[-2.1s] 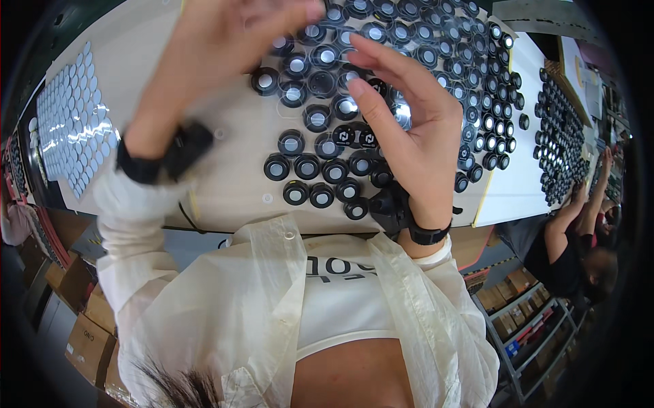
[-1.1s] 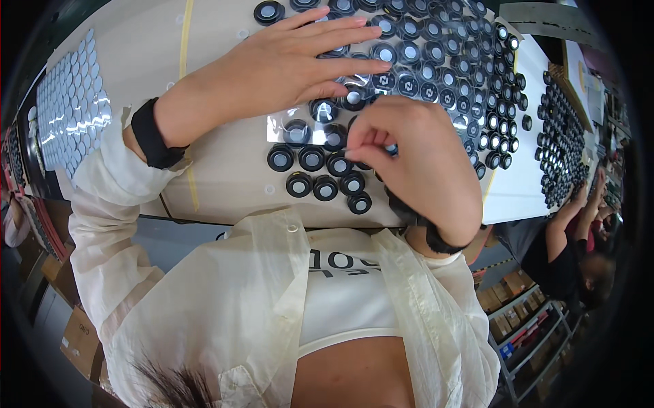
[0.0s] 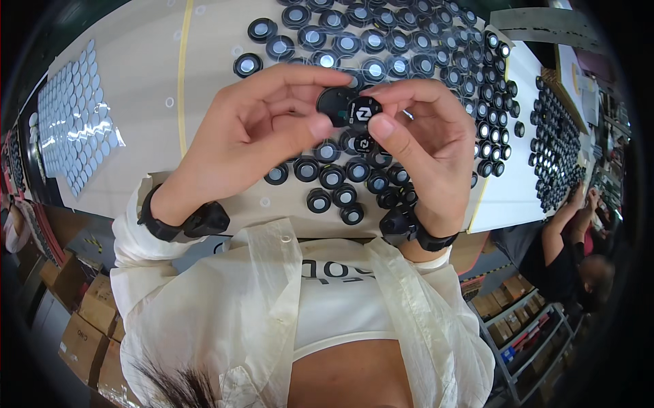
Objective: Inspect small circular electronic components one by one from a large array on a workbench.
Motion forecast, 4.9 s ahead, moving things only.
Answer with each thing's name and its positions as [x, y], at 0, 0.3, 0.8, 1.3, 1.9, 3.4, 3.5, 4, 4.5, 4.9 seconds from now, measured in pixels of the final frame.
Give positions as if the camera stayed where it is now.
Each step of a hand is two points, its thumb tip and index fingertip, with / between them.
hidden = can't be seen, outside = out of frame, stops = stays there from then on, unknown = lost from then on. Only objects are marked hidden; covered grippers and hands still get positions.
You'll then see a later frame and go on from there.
round black component: [276, 173] [276, 173] [276, 173] [276, 173] [276, 173] [276, 173] [279, 170] [352, 80] [365, 83] [364, 86]
black logo sticker: [364, 111] [353, 100] [351, 101] [344, 95] hidden hidden hidden hidden hidden hidden
black logo sticker: [377, 96] [377, 96] [377, 96] [377, 96] [377, 96] [380, 114] [372, 109] [375, 97] [368, 88] [364, 91]
left hand: [319, 125]/[341, 89] [330, 129]/[349, 72] [328, 127]/[346, 72] [326, 119]/[344, 65] outside [274, 180]/[272, 145] [275, 187]/[273, 155] [335, 117]/[358, 64] [341, 116]/[358, 58] [338, 117]/[361, 63]
right hand: [369, 130]/[376, 94] [366, 113]/[368, 86] [362, 111]/[364, 88] [351, 107]/[354, 84] [391, 115]/[392, 97] [397, 120]/[404, 109] [387, 119]/[395, 105] [381, 109]/[384, 81] [380, 100]/[383, 81] unknown

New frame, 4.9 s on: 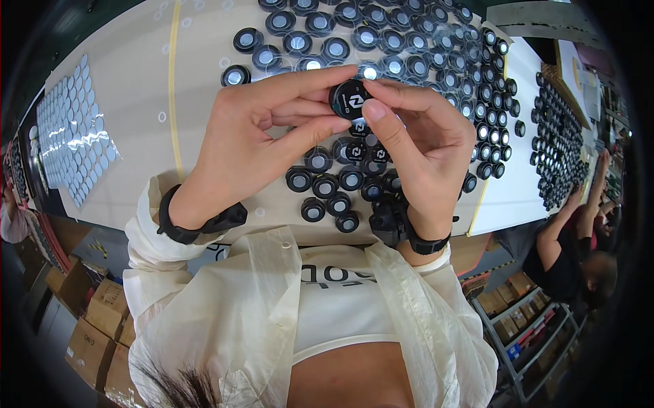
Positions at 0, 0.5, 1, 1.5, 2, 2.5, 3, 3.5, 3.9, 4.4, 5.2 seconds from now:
clear sticker backing sheet: [373, 78] [373, 78] [373, 78] [347, 110] [363, 123] [359, 131] stops
round black component: [247, 41] [247, 41] [247, 41] [247, 41] [247, 41] [252, 27] [349, 89] [357, 94] [356, 94] [353, 93] hidden
black logo sticker: hidden hidden [357, 127] [359, 127] [374, 161] [370, 139] [377, 99] [365, 97] [361, 96] [357, 92] hidden
black logo sticker: [356, 152] [356, 152] [356, 152] [356, 152] [356, 152] [356, 152] [356, 152] [356, 152] [356, 152] [356, 152] [366, 165]
left hand: [326, 128]/[347, 72] [328, 122]/[343, 71] outside [334, 93]/[380, 68] [259, 9]/outside [237, 21]/[261, 4] [340, 122]/[359, 63] [341, 120]/[356, 65] [339, 120]/[356, 65] [338, 113]/[353, 66] [343, 59]/[373, 35]

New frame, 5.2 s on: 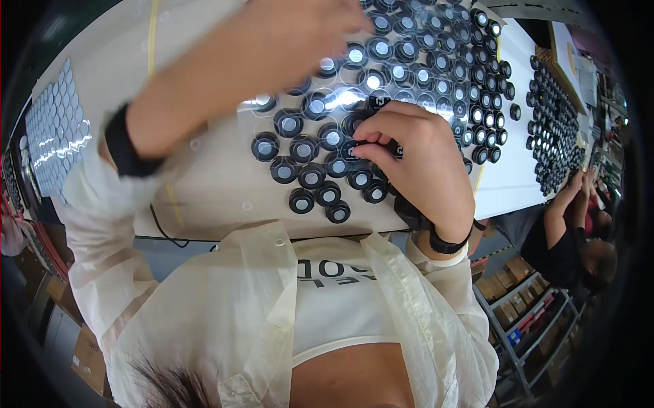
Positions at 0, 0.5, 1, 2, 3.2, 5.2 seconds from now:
clear sticker backing sheet: [345, 106] [345, 118] [324, 107] stops
round black component: [301, 201] [301, 201] [301, 201] [333, 97] [281, 208] hidden
black logo sticker: [353, 152] [350, 151] [408, 158] [345, 96] [374, 79] hidden
left hand: [321, 41]/[352, 14] [329, 109]/[378, 81] [331, 145]/[374, 122] [306, 109]/[319, 69] [271, 219]/[288, 193] outside
right hand: [364, 150]/[366, 133] [363, 143]/[368, 141] [414, 178]/[429, 163] [356, 108]/[356, 71] [378, 98]/[383, 61] [391, 123]/[395, 98]

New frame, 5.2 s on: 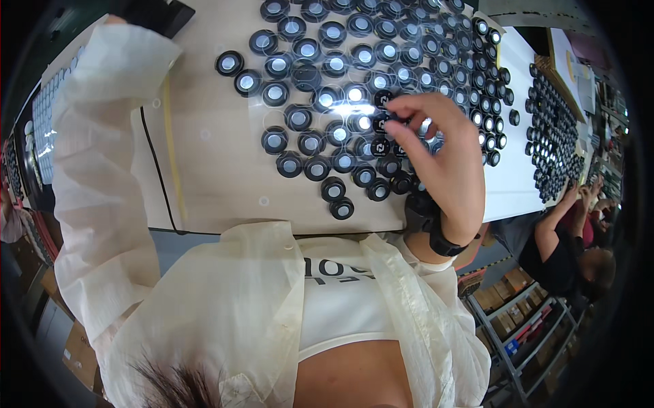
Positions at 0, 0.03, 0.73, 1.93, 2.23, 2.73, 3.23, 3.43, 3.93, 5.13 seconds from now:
clear sticker backing sheet: [345, 102] [345, 102] [371, 110] [371, 96] stops
round black component: [332, 190] [332, 190] [332, 190] [358, 105] [365, 60] [352, 52] [367, 70] [368, 66] [376, 70] hidden
black logo sticker: [383, 99] [383, 99] [392, 105] [415, 83] [415, 68] [407, 67] [387, 73] [383, 70] [384, 70] hidden
left hand: outside outside [354, 91]/[397, 57] [327, 122]/[351, 106] [327, 74]/[343, 48] [344, 73]/[372, 46] [361, 96]/[383, 54] [360, 87]/[381, 44] [357, 94]/[379, 46] [344, 32]/[383, 1]
right hand: [406, 126]/[411, 104] [400, 138]/[405, 119] [398, 102]/[404, 89] [413, 102]/[424, 71] [414, 82]/[421, 63] [408, 81]/[416, 62] [387, 86]/[400, 64] [387, 85]/[401, 62] [388, 84]/[396, 69] [411, 81]/[420, 55]

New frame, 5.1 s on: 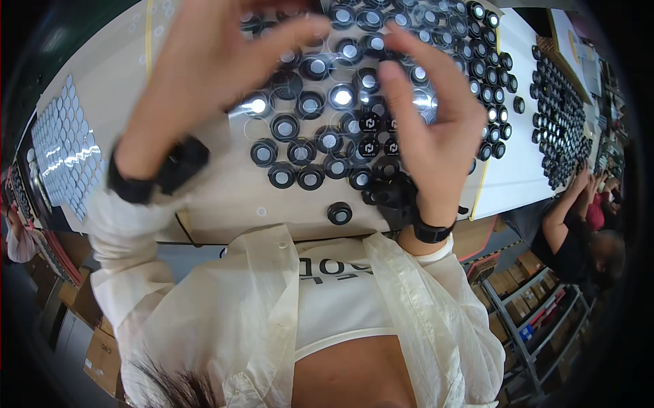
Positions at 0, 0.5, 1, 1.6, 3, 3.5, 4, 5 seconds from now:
clear sticker backing sheet: [332, 102] [332, 102] [333, 109] [335, 119] [335, 119] [335, 119] [335, 119] [343, 112]
round black component: [339, 213] [339, 213] [339, 213] hidden [338, 84] [330, 80] hidden hidden
black logo sticker: [369, 122] [369, 122] [360, 127] [434, 170] [342, 87] [334, 81] hidden hidden
black logo sticker: hidden hidden hidden hidden hidden hidden [403, 115] [417, 136]
left hand: [299, 31]/outside [326, 11]/outside unknown
right hand: [388, 72]/[392, 40] [383, 123]/[387, 109] [368, 116]/[375, 107] [444, 182]/[459, 167] [358, 99]/[361, 75] [347, 92]/[349, 71] [408, 121]/[408, 100] [432, 140]/[445, 130]

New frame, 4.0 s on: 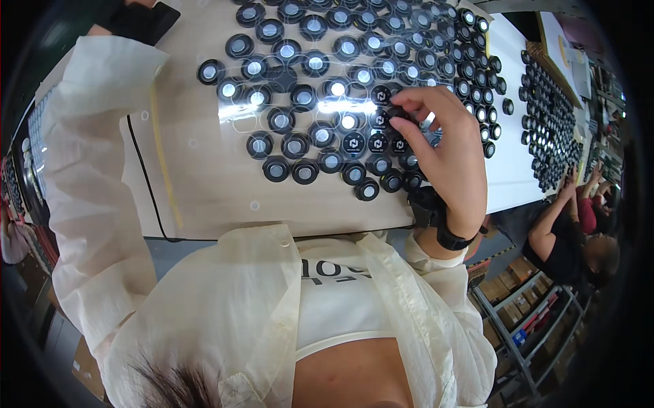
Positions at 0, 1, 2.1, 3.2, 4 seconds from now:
clear sticker backing sheet: [327, 100] [339, 106] stops
round black component: [304, 171] [304, 171] [304, 171] [313, 80] [330, 61]
round black component: [329, 160] [329, 160] hidden [269, 100] [282, 90]
black logo sticker: [396, 114] [410, 130] [354, 94] [348, 87] [357, 75]
left hand: outside [357, 73]/[387, 49] [277, 131]/[304, 119] [316, 111]/[340, 61] [316, 90]/[346, 41]
right hand: [401, 120]/[402, 100] [424, 135]/[437, 125] [360, 107]/[366, 79] [359, 98]/[364, 68] [363, 86]/[368, 58]

